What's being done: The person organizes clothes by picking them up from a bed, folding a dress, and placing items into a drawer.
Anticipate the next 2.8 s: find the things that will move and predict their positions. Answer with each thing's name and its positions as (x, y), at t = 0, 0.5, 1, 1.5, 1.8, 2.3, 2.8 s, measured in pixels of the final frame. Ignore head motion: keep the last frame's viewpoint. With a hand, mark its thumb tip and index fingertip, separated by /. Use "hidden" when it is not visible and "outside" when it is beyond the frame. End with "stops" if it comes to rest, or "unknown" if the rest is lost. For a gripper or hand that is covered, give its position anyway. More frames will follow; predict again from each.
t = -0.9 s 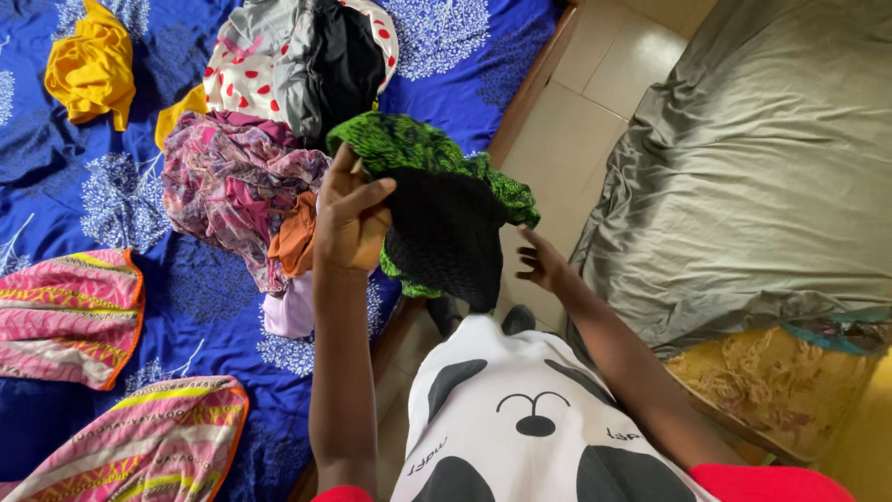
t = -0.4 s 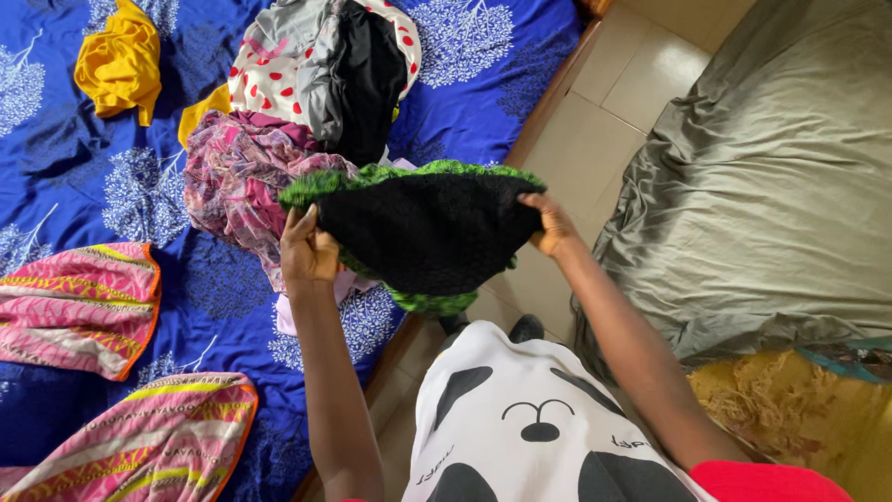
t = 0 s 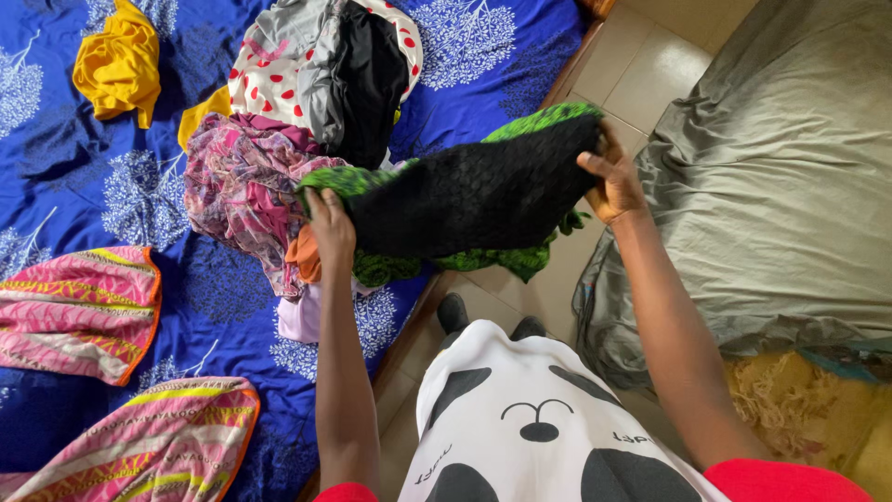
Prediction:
black and green patterned dress: (457, 199) (512, 192) (503, 193) (487, 191) (493, 192) (505, 198) (524, 206)
left hand: (331, 191)/(318, 181) (425, 185)/(400, 145) (421, 185)/(373, 112) (376, 188)/(373, 167) (393, 180)/(372, 168) (391, 170)/(384, 176) (459, 177)/(461, 188)
right hand: (581, 160)/(587, 113) (642, 141)/(679, 112) (636, 160)/(663, 138) (613, 161)/(626, 151) (614, 163)/(620, 149) (603, 175)/(613, 163) (576, 183)/(587, 151)

